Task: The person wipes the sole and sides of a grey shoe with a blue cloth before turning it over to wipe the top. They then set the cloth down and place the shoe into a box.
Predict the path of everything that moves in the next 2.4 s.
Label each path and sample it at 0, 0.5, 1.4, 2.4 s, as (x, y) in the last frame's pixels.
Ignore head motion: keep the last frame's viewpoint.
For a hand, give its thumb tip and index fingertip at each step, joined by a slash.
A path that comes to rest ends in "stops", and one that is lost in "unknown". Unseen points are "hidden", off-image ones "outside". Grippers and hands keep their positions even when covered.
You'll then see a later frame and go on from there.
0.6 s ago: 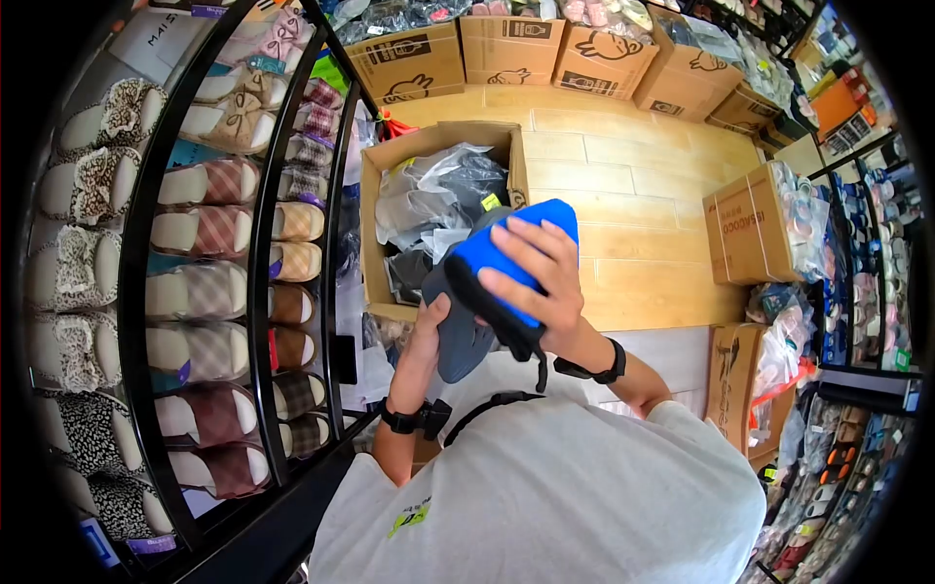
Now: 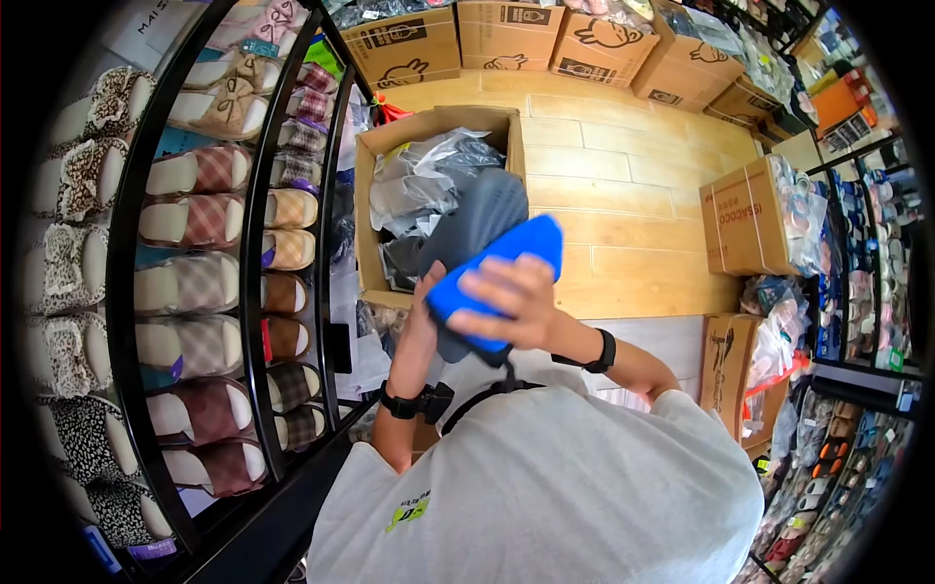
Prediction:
grey slide shoe: (473, 251) (474, 235) (476, 240) (477, 179)
blue cleaning cloth pad: (497, 277) (492, 286) (550, 225) (498, 192)
left hand: (434, 267)/(458, 251) (428, 252)/(472, 248) (499, 267)/(492, 203) (440, 195)/(473, 177)
right hand: (475, 309)/(453, 308) (471, 314)/(443, 317) (505, 271)/(512, 235) (469, 218)/(447, 211)

